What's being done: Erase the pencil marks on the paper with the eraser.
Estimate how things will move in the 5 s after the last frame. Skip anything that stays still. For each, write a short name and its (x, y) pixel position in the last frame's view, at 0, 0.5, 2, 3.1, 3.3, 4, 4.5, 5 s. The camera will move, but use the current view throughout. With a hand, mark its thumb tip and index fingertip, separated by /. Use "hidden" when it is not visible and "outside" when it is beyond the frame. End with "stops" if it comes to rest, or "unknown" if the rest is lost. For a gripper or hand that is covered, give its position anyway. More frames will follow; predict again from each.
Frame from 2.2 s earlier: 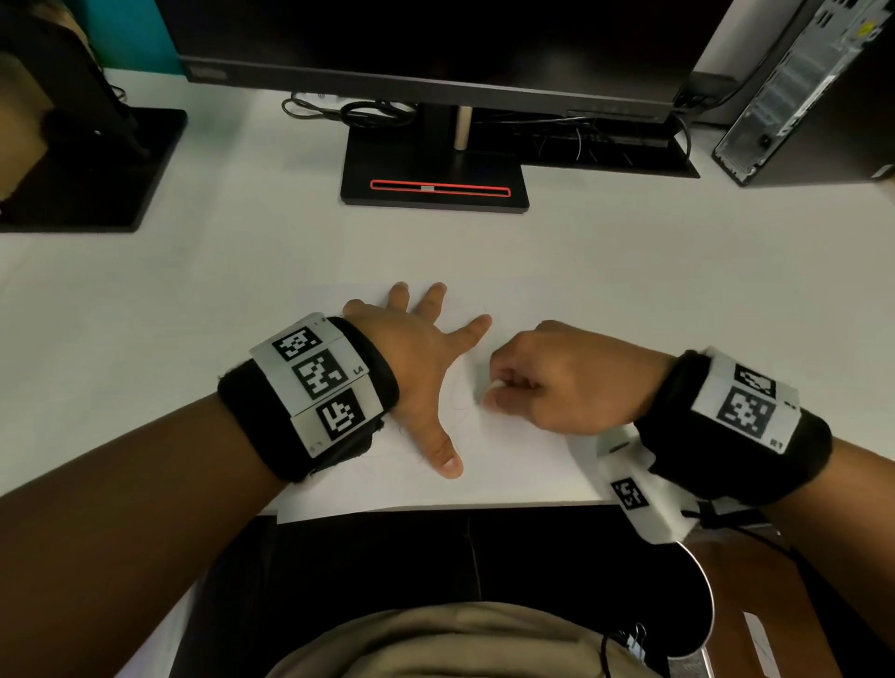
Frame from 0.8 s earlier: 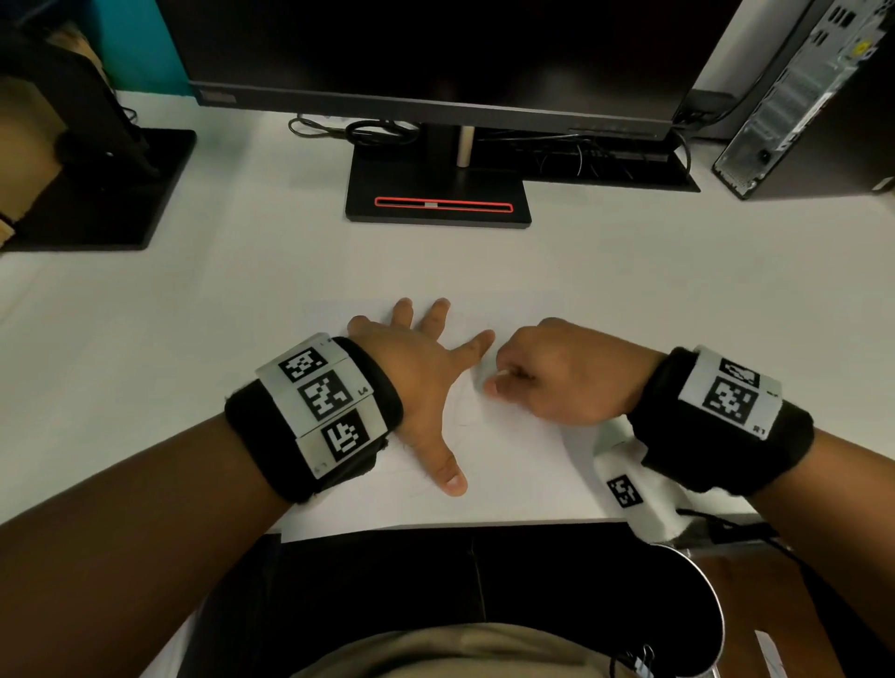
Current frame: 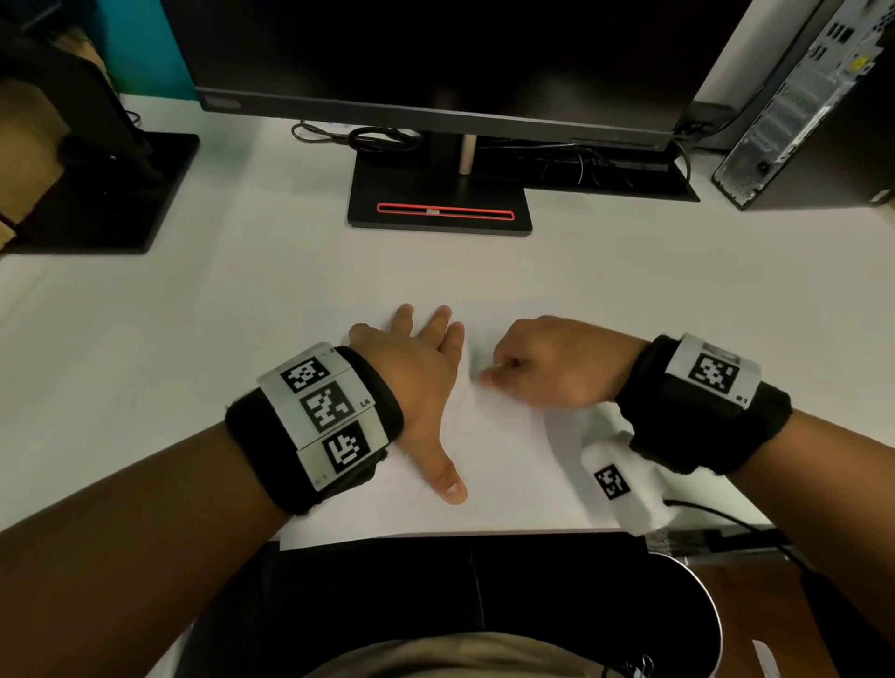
left hand: (457, 500)/(454, 325) (456, 500)/(454, 324) (456, 502)/(453, 325) (455, 500)/(456, 324) (455, 499)/(455, 323) (453, 500)/(456, 325) (451, 502)/(455, 324) (449, 502)/(432, 325)
right hand: (482, 364)/(533, 385) (495, 332)/(539, 358) (484, 319)/(523, 352) (491, 314)/(528, 345) (486, 313)/(523, 341) (474, 318)/(511, 347) (470, 309)/(508, 341) (504, 307)/(537, 336)

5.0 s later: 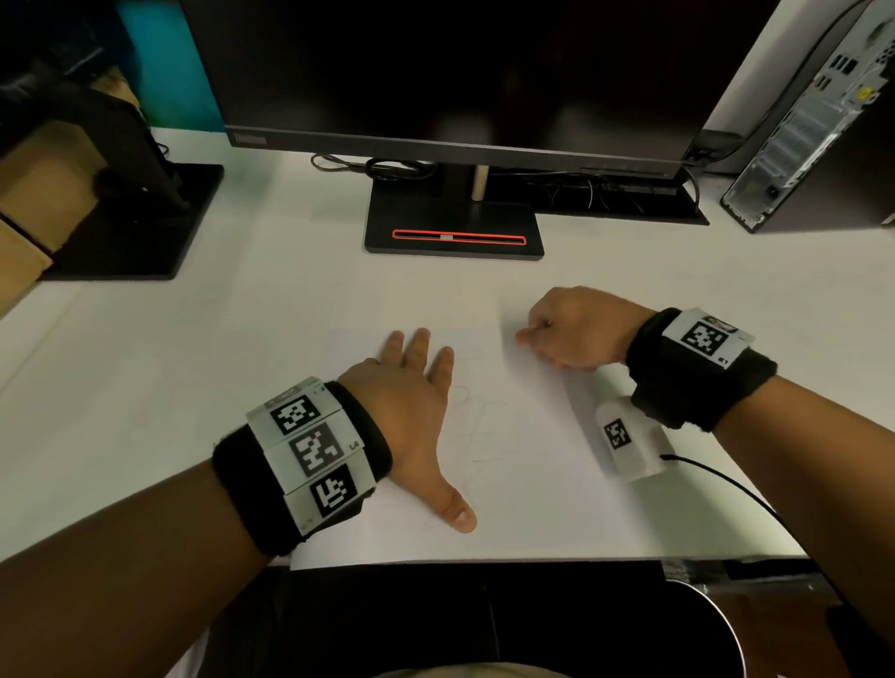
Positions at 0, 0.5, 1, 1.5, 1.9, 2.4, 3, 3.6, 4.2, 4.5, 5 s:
small white eraser: hidden (513, 436) (502, 398) (506, 381) (584, 371) (567, 324) hidden hidden hidden hidden hidden
left hand: (465, 528)/(447, 349) (428, 527)/(446, 346) (439, 527)/(461, 346) stops
right hand: (518, 332)/(550, 360) (506, 428)/(501, 455) (502, 392)/(490, 419) (506, 368)/(504, 392) (580, 366)/(582, 388) (563, 318)/(562, 344) (502, 355)/(526, 380) (493, 353)/(526, 379) (483, 353)/(518, 381) (480, 352)/(513, 379) (479, 335)/(515, 365)

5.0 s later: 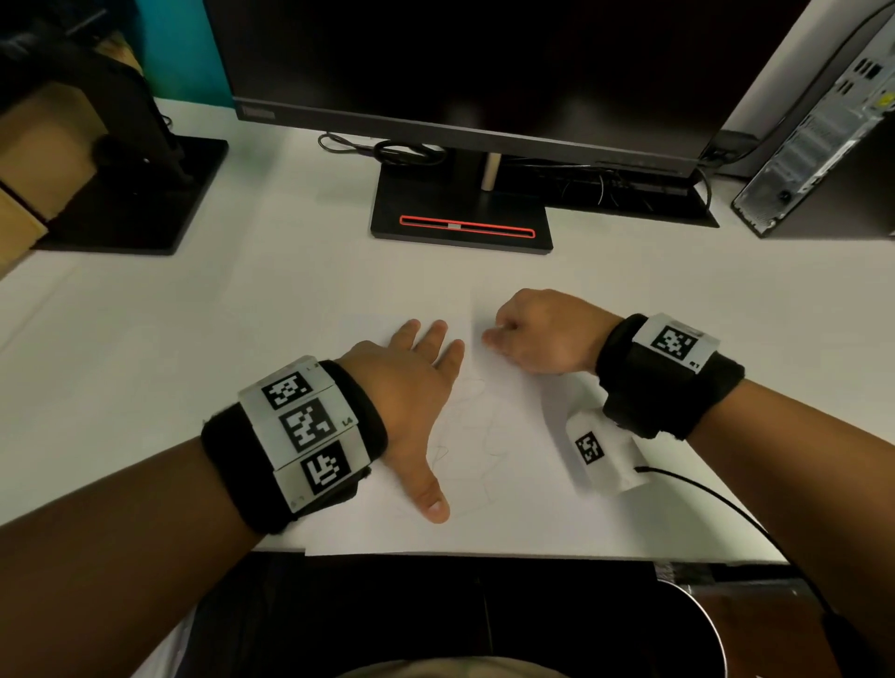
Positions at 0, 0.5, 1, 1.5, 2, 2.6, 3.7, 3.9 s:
right hand: (484, 327)/(520, 359) (487, 321)/(519, 351) (484, 347)/(528, 369) (492, 376)/(537, 395) (508, 369)/(550, 386) (508, 379)/(551, 396) (490, 375)/(536, 387) (480, 393)/(524, 406)

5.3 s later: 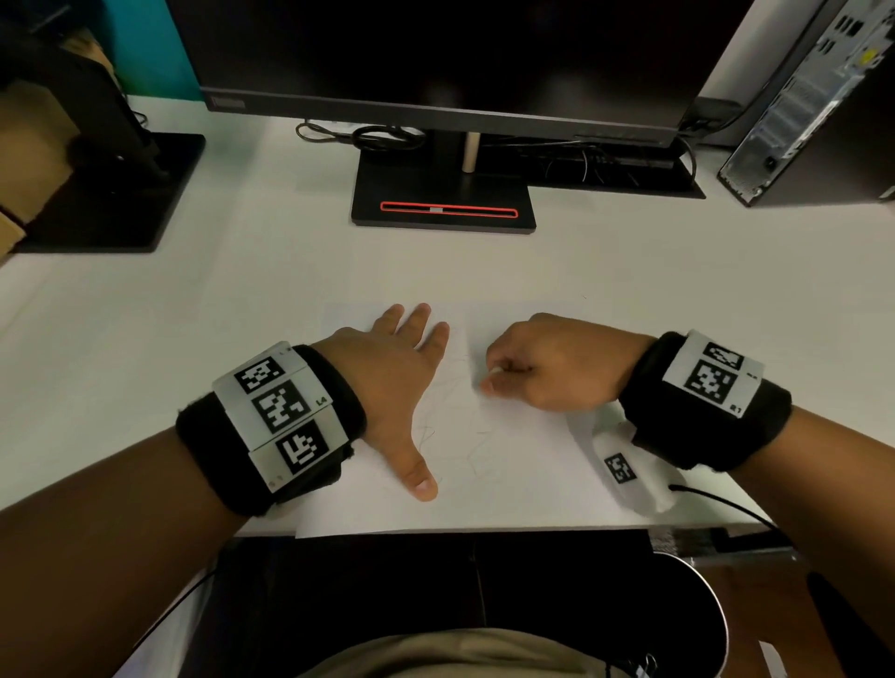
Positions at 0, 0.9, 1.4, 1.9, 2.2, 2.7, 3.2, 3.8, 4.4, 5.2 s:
small white eraser: (488, 376) (483, 395) (467, 427) (485, 408) (492, 411) (490, 423) (471, 454) (482, 469) (504, 442) (459, 402)
right hand: (477, 379)/(522, 390) (470, 398)/(519, 408) (455, 427)/(497, 436) (473, 412)/(521, 422) (479, 414)/(524, 427) (475, 427)/(518, 436) (460, 454)/(501, 464) (472, 470)/(511, 477) (492, 446)/(531, 452) (450, 400)/(492, 413)

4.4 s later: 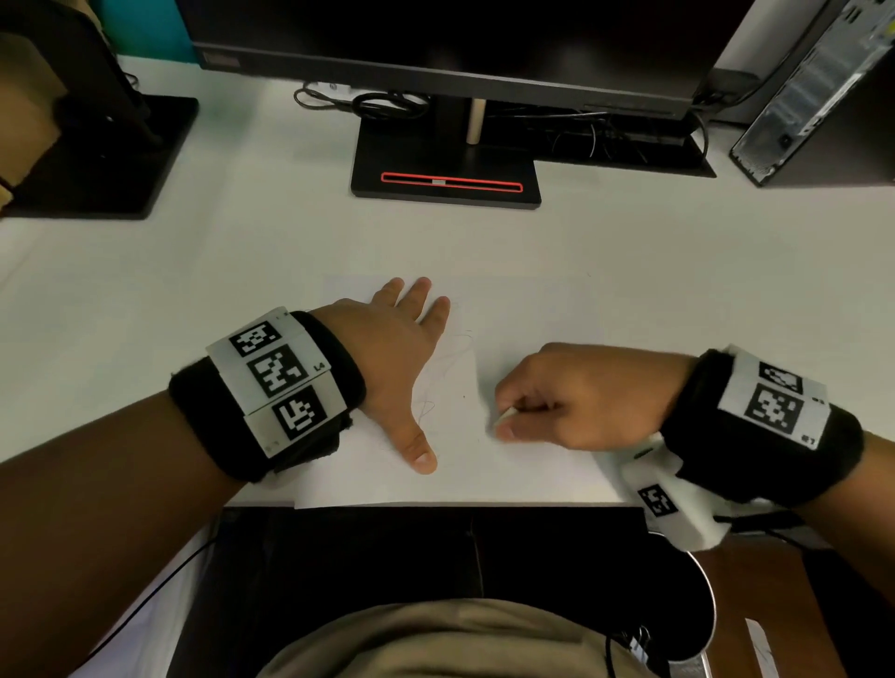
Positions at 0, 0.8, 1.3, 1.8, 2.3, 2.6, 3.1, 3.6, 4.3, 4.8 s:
small white eraser: (503, 418) (459, 377) (455, 344) (439, 364) hidden hidden hidden hidden hidden hidden
left hand: (422, 472)/(441, 298) (422, 471)/(443, 298) (426, 470)/(441, 297) (425, 468)/(442, 293) (422, 431)/(437, 301) (411, 426)/(436, 301) (416, 425)/(404, 302) stops
right hand: (492, 422)/(530, 429) (450, 376)/(492, 389) (444, 347)/(483, 368) (434, 361)/(457, 381) (487, 309)/(525, 336) (468, 324)/(509, 347) (460, 346)/(500, 362) (470, 323)/(512, 339) (465, 306)/(503, 328) (446, 336)/(489, 352)

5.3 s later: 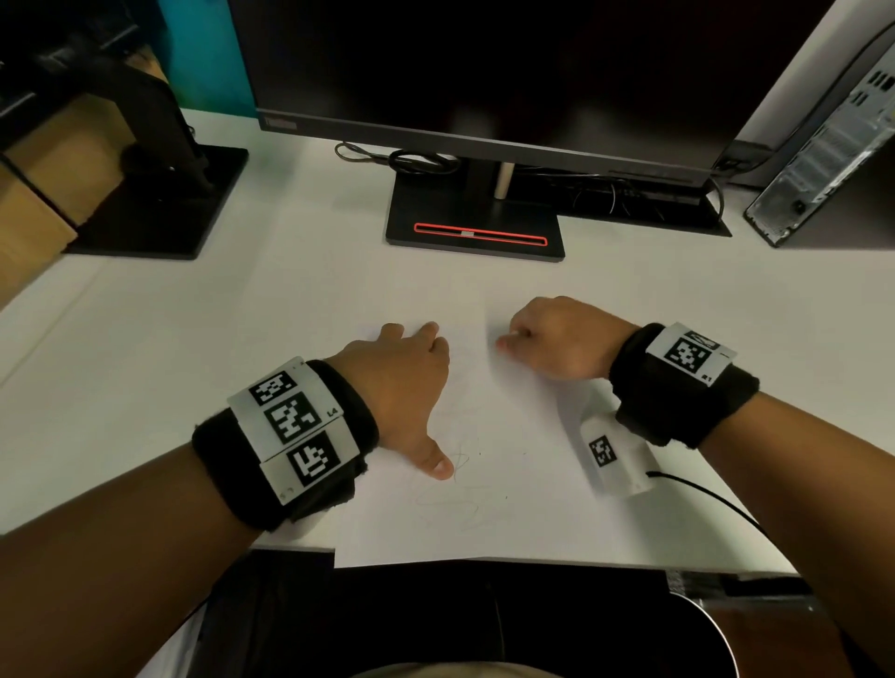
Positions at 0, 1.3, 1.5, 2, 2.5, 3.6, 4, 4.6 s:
small white eraser: hidden hidden hidden hidden hidden hidden (460, 367) (468, 395)
left hand: (445, 475)/(437, 347) (445, 475)/(439, 345) (445, 475)/(441, 344) (445, 477)/(439, 348) (443, 478)/(438, 355) (447, 479)/(412, 353) (448, 479)/(419, 339) (445, 479)/(441, 343)
right hand: (498, 337)/(539, 360) (470, 358)/(515, 373) (477, 338)/(516, 355) (475, 351)/(514, 365) (461, 354)/(501, 366) (456, 337)/(495, 352) (453, 368)/(491, 381) (461, 397)/(501, 410)

